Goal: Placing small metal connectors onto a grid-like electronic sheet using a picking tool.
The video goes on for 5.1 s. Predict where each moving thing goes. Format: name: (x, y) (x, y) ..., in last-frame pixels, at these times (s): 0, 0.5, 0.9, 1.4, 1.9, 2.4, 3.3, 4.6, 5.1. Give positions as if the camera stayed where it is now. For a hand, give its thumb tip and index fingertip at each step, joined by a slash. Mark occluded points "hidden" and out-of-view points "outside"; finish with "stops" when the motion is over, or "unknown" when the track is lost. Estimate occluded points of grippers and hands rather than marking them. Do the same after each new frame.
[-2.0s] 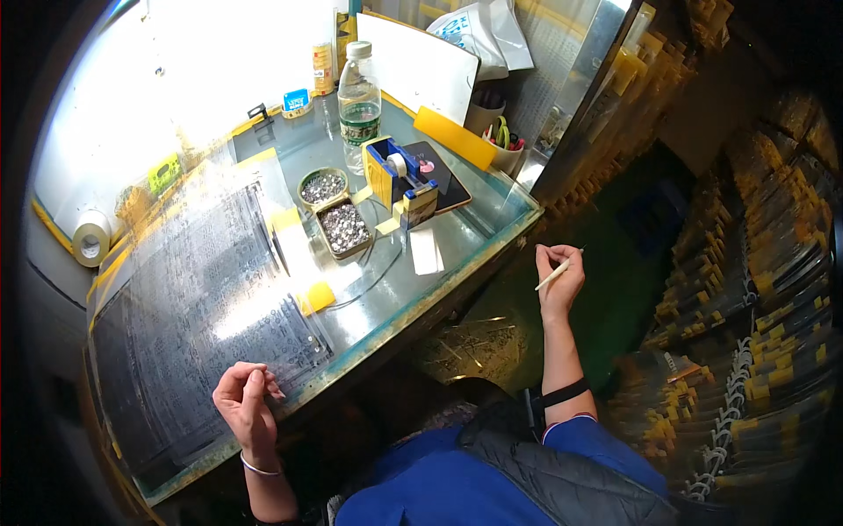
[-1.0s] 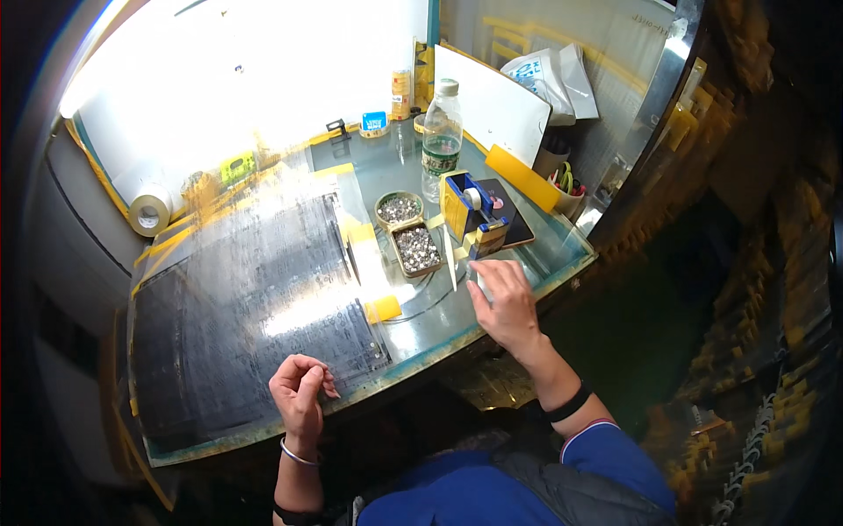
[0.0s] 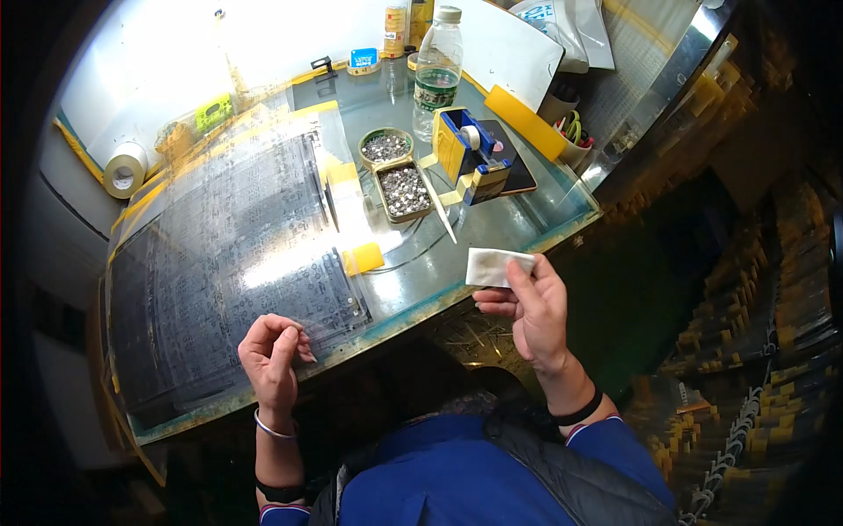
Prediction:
folded white wipe: (498, 268) (491, 269) (497, 14) (460, 20) (452, 23) hidden hidden (469, 238) (485, 238)
clear plastic bottle with green label: (436, 78) (436, 78) (436, 78) (436, 78) (433, 80) outside (441, 74) stops
transparent printed film sheet: (224, 250) (212, 254) (179, 252) (173, 258) (168, 263) (164, 268) (171, 293) (194, 278) (195, 279)
left hand: (289, 326)/(295, 329) (291, 323)/(298, 327) (305, 325)/(311, 329) (315, 329)/(319, 331) (313, 328)/(319, 330) (318, 328)/(323, 324) (342, 332)/(360, 333) (333, 322)/(362, 310) (331, 311)/(352, 309)
right hand: (511, 266)/(508, 255) (480, 289)/(480, 264) (487, 10)/(494, 14) (459, 22)/(453, 14) (431, 37)/(445, 20) outside (403, 182)/(373, 164) (473, 248)/(467, 236) (420, 285)/(414, 267)

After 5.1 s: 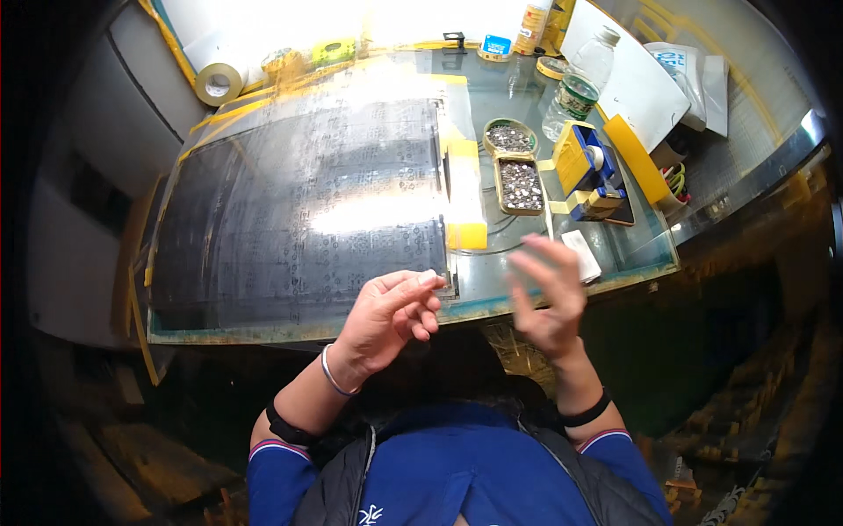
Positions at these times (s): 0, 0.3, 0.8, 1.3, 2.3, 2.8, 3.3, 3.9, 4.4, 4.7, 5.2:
white pen-shaped picking knife: (548, 210) (548, 210) (548, 210) (548, 210) (548, 210) (548, 210) (548, 210) (548, 210) (548, 210) (550, 176) (545, 212)
transparent printed film sheet: (316, 197) (333, 188) (333, 188) (333, 188) (196, 286) (137, 290) (133, 315) hidden hidden hidden hidden
transparent printed film sheet: hidden hidden hidden hidden (333, 202) (333, 202) (333, 202) (333, 202) (317, 199) stops
left hand: (422, 276)/(442, 280) (406, 261)/(416, 266) (512, 178)/(513, 163) (239, 304)/(225, 287) (159, 415)/(158, 403) (152, 402)/(149, 396) (194, 356)/(193, 359) (154, 355)/(146, 352) (430, 291)/(407, 243) (442, 294)/(412, 261) (443, 295)/(414, 263)
right hand: (511, 279)/(515, 260) (436, 308)/(436, 290) (436, 306)/(436, 289) (440, 306)/(435, 291) (448, 303)/(439, 283) (467, 300)/(455, 282) (462, 290)/(450, 275) (494, 259)/(491, 232) (544, 217)/(548, 193) (538, 214)/(549, 190) (534, 222)/(549, 194)

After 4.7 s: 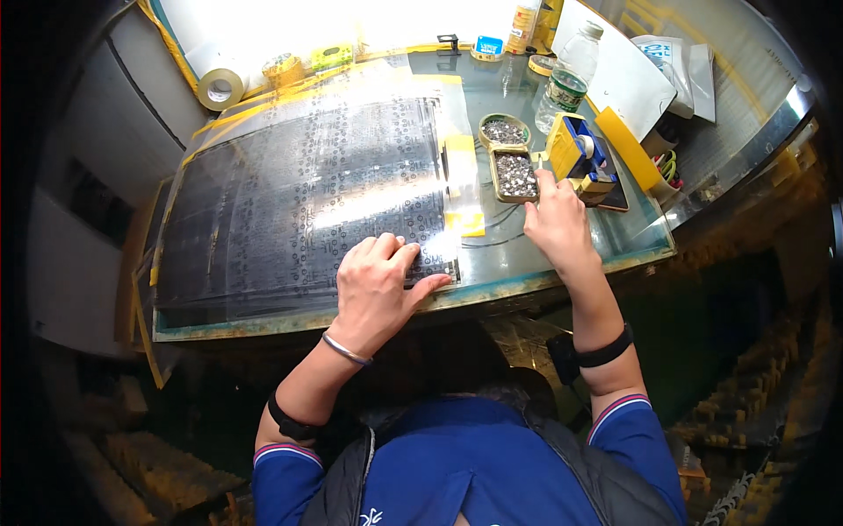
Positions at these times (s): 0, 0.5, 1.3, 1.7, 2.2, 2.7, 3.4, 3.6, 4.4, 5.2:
white pen-shaped picking knife: (540, 166) (537, 199) (528, 268) (490, 310) (484, 322) (475, 330) (464, 294) (456, 287) (498, 269) (501, 276)
transparent printed film sheet: (316, 197) (314, 198) (317, 211) (319, 216) (321, 215) (324, 214) (312, 208) (310, 203) (317, 200) (322, 206)
left hand: (441, 282)/(411, 251) (442, 283)/(412, 253) (403, 306)/(411, 296) (407, 316)/(411, 300) unknown
right hand: (531, 202)/(540, 179) (527, 211)/(540, 184) (500, 285)/(505, 261) (472, 317)/(464, 293) (458, 316)/(454, 307) (453, 316)/(449, 311) (428, 296)/(430, 266) (421, 293)/(428, 267) (438, 260)/(449, 233) (435, 268)/(461, 246)

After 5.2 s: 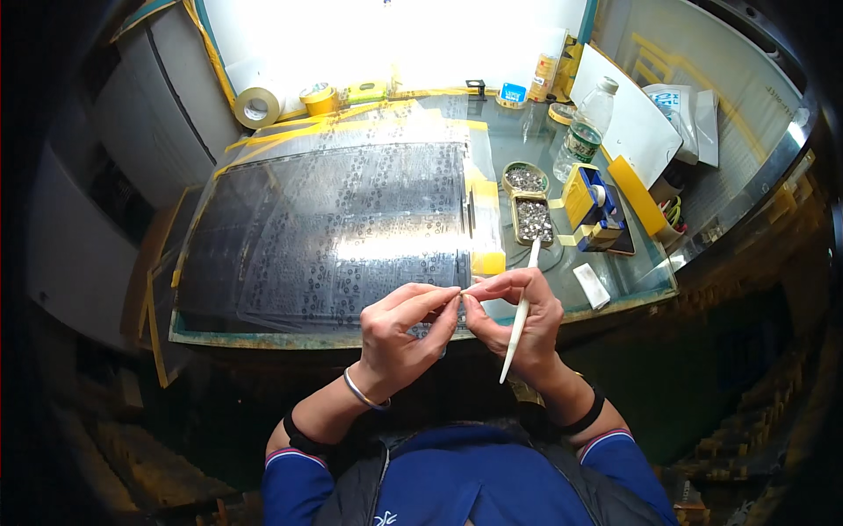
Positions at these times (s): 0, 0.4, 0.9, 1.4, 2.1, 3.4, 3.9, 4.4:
white pen-shaped picking knife: (522, 310) (521, 316) (518, 321) (522, 316) (629, 338) (663, 353) (520, 302) (537, 296)
transparent printed film sheet: (349, 234) (348, 234) (346, 235) (345, 235) (364, 221) (327, 254) (276, 233) (272, 218)
left hand: (453, 302)/(457, 286) (454, 303)/(460, 298) (454, 305)/(462, 299) (447, 301)/(461, 300) (405, 323)/(402, 311) (356, 336)/(381, 355) (207, 350)/(207, 335) (191, 354)/(189, 342)
right hand: (464, 301)/(488, 283) (464, 304)/(486, 297) (461, 308)/(495, 311) (465, 308)/(500, 306) (616, 305)/(625, 316) (646, 334)/(646, 326) (494, 291)/(494, 282) (508, 280)/(513, 273)

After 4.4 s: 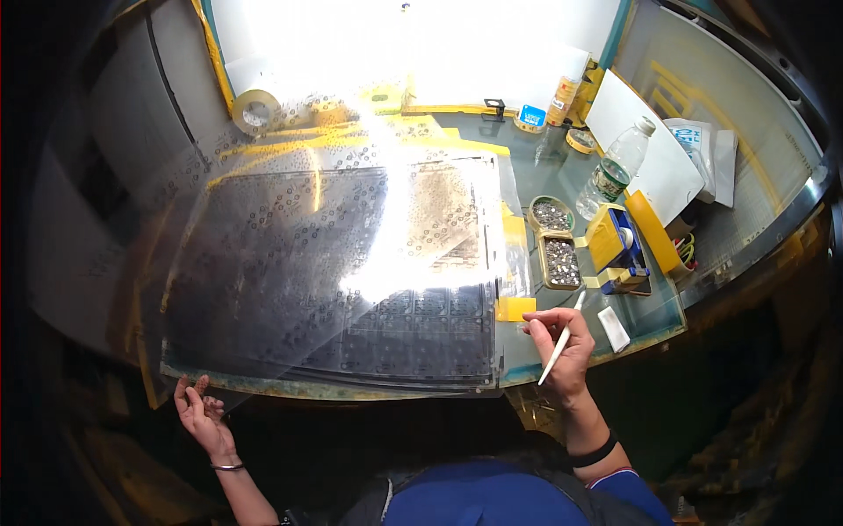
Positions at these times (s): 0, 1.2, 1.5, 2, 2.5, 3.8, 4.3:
white pen-shaped picking knife: (562, 339) (564, 341) (579, 332) (573, 330) (527, 331) (559, 329) (549, 325)
transparent printed film sheet: (270, 237) (160, 323) (168, 303) (178, 308) hidden hidden hidden
transparent printed film sheet: hidden (336, 271) (336, 271) (336, 271) (336, 271) (336, 345) (340, 350)
left hand: (185, 387)/(182, 373) (132, 419)/(128, 415) (152, 396)/(147, 395) (198, 387)/(201, 397) (204, 351)/(194, 334) (353, 497)/(364, 489) (346, 504)/(357, 494)
right hand: (533, 323)/(538, 315) (538, 314)/(542, 307) (553, 311)/(557, 305) (549, 311)/(553, 306) (495, 335)/(506, 309) (528, 311)/(535, 284) (517, 314)/(518, 293)

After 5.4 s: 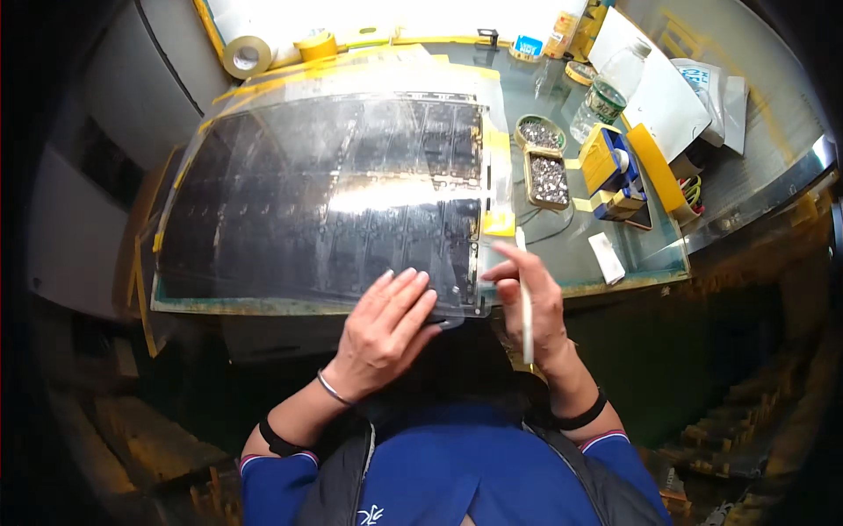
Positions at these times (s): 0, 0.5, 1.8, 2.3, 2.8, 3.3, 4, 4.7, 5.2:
white pen-shaped picking knife: (526, 297) (499, 327) (507, 302) (469, 294) (475, 284) (501, 265) (518, 259) (522, 263) (515, 272)
transparent printed film sheet: (342, 210) (329, 213) (328, 214) (325, 214) (328, 211) (264, 227) (109, 255) (158, 245) (158, 245)
left hand: (428, 330)/(433, 296) (421, 331)/(428, 302) (442, 333)/(433, 303) (435, 323)/(435, 303) (446, 362)/(447, 335) (284, 333)/(303, 333) (139, 361)/(138, 354) (202, 319)/(201, 325) (170, 305)/(162, 303)
right hand: (489, 283)/(497, 253) (470, 320)/(467, 306) (466, 285)/(468, 271) (455, 286)/(449, 279) (460, 275)/(459, 268) (477, 250)/(480, 255) (494, 245)/(502, 247) (500, 257)/(506, 254) (489, 253)/(495, 251)

